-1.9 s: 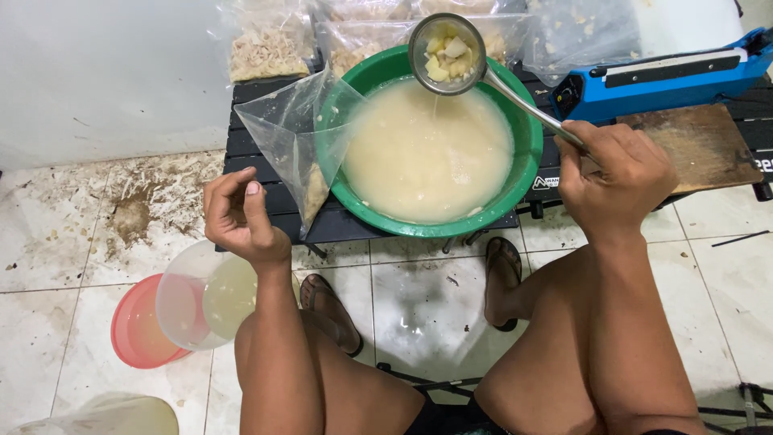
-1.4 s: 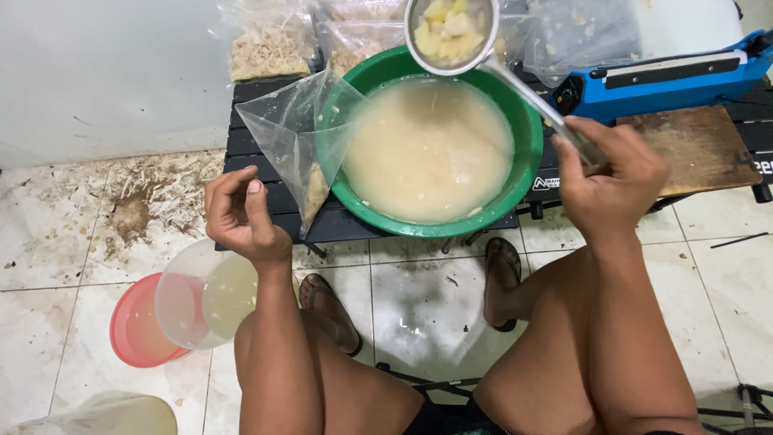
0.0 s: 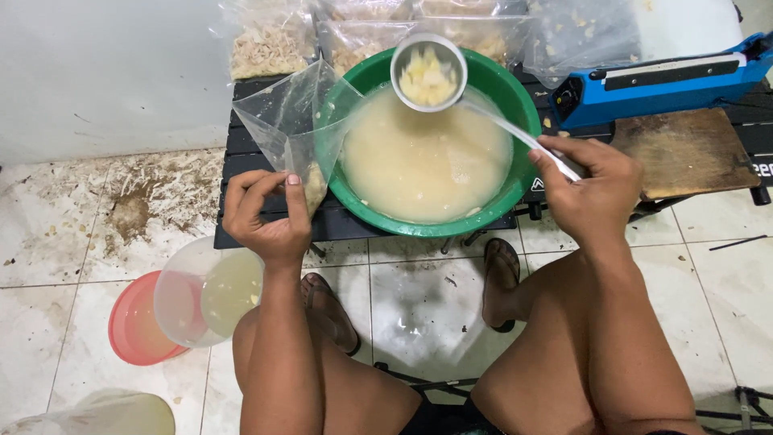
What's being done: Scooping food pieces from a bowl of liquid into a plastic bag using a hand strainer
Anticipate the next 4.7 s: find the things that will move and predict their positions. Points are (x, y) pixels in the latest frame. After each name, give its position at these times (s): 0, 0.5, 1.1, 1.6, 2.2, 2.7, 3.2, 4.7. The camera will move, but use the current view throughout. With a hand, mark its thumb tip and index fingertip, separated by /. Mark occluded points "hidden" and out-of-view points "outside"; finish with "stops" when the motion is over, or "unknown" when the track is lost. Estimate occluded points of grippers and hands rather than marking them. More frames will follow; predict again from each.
metal hand strainer: (429, 73) (428, 71) (454, 19) (442, 29) (426, 71) (436, 46) (451, 26) (428, 40)
right hand: (535, 151)/(540, 137) (538, 148)/(545, 136) (562, 138)/(573, 125) (546, 142)/(551, 129) (535, 153)/(541, 141) (547, 146)/(554, 135) (559, 139)/(568, 130) (543, 144)/(549, 135)

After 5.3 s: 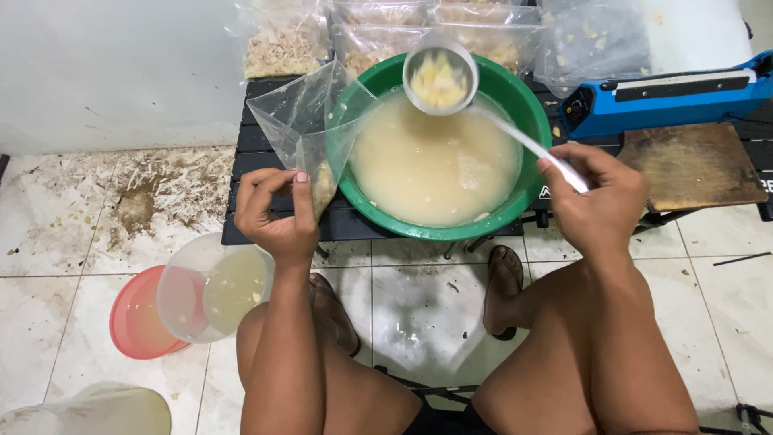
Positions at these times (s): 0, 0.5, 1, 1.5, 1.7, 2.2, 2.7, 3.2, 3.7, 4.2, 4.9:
metal hand strainer: (440, 77) (445, 60) (444, 63) (459, 30) (432, 86) (440, 58) (448, 45) (456, 35) (451, 39) (437, 79) (480, 22)
right hand: (544, 161)/(553, 149) (555, 155)/(566, 143) (551, 161)/(559, 166) (566, 152)/(567, 160) (535, 165)/(545, 163) (546, 157)/(551, 155) (560, 155)/(567, 153) (562, 152)/(567, 154) (555, 154)/(560, 154) (542, 162)/(552, 156) (578, 148)/(581, 150)

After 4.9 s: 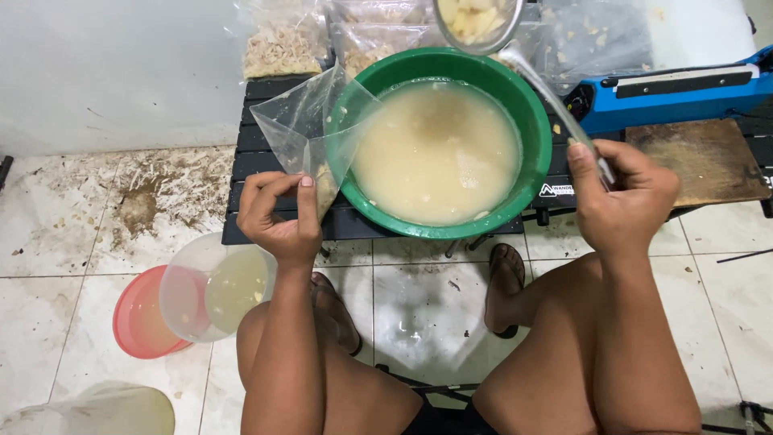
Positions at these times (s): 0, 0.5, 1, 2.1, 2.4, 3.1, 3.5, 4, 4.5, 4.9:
metal hand strainer: (478, 19) (461, 30) (447, 46) (456, 31) (437, 90) (486, 15) (479, 20) stops
right hand: (578, 146)/(580, 148) (561, 150)/(566, 149) (553, 153)/(558, 156) (559, 150)/(566, 154) (539, 167)/(549, 164) (579, 145)/(582, 159) (575, 145)/(581, 157) (573, 148)/(572, 150) (568, 153)/(574, 172) (569, 152)/(579, 181)

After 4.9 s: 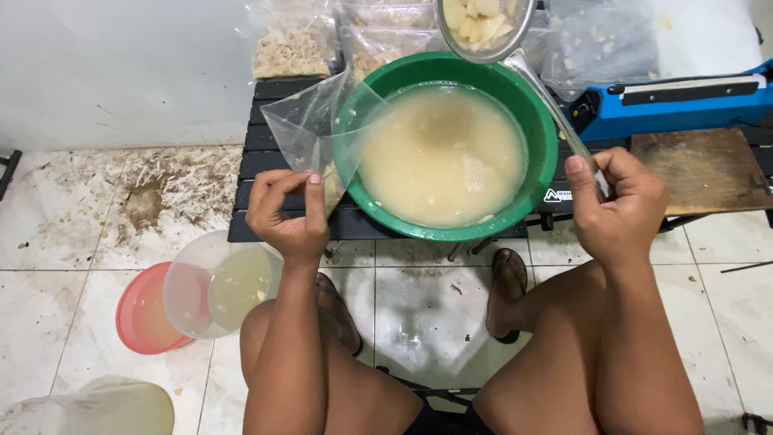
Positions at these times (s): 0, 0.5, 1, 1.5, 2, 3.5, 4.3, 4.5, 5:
metal hand strainer: (486, 23) (470, 32) (451, 67) (445, 81) (444, 75) (465, 33) (473, 25) (415, 33) (320, 78)
open clear plastic bag: (322, 133) (324, 133) (324, 132) (322, 132) (320, 133) (321, 132) (320, 132) (320, 133) (289, 148)
left hand: (311, 174)/(312, 176) (313, 177)/(313, 178) (312, 177)/(312, 178) (312, 172)/(312, 178) (308, 177)/(309, 179) (310, 179)/(310, 180) (308, 179)/(309, 177) (307, 178)/(311, 180) (283, 177)/(287, 178)
right hand: (576, 158)/(585, 186) (562, 160)/(572, 186) (546, 166)/(556, 183) (542, 165)/(554, 179) (536, 169)/(540, 182) (564, 154)/(569, 155) (568, 156)/(559, 156) (553, 156)/(547, 145) (516, 95)/(516, 78)

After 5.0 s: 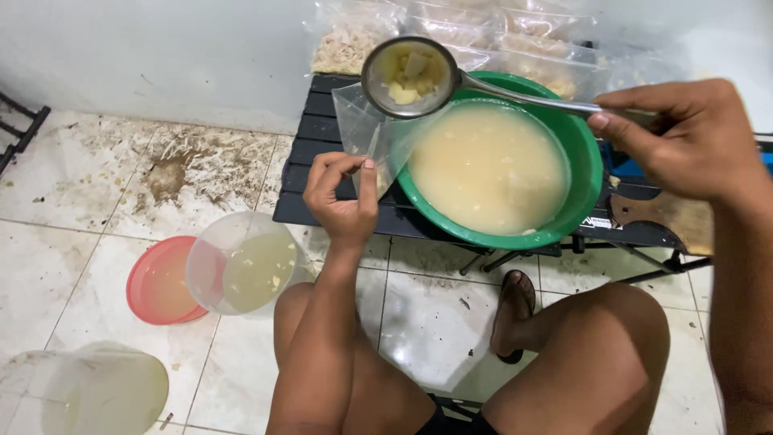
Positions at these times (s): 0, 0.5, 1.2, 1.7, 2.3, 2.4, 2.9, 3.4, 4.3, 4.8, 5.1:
metal hand strainer: (411, 77) (381, 114) (375, 112) (388, 125) (380, 96) (372, 91) (387, 80) (497, 54) (504, 112) (485, 142) (477, 161)
open clear plastic bag: (377, 135) (371, 125) (375, 125) (381, 116) (372, 120) (365, 120) (376, 127) (377, 118) (393, 118) stops
left hand: (367, 160)/(368, 162) (360, 158)/(365, 162) (364, 161)/(372, 164) (360, 158)/(367, 163) (347, 157)/(352, 159) (341, 154)/(347, 155) (351, 154)/(356, 155) (354, 154)/(358, 151) (368, 159)/(371, 159) stops
right hand: (594, 120)/(596, 105) (503, 79)/(476, 82) (497, 78)/(458, 86) (536, 95)/(471, 104) (527, 90)/(496, 87) (530, 111)/(504, 92) (554, 105)/(547, 86) (651, 125)/(647, 111) (584, 182)/(583, 168) (580, 202)/(574, 191) (580, 215)/(572, 208)

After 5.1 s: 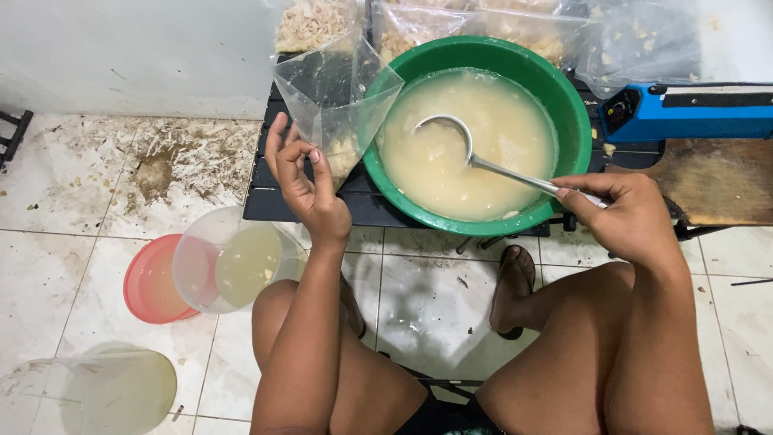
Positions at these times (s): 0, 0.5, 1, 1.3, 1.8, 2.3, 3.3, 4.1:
metal hand strainer: (447, 140) (427, 167) (466, 106) (501, 87) (523, 104) (515, 144) (466, 176) (458, 156)
right hand: (562, 192)/(553, 184) (560, 193)/(549, 198) (595, 171)/(589, 156) (626, 124)/(613, 120) (687, 34)/(647, 40) (668, 78)/(640, 78) (599, 169)/(591, 157) (585, 175)/(582, 160)

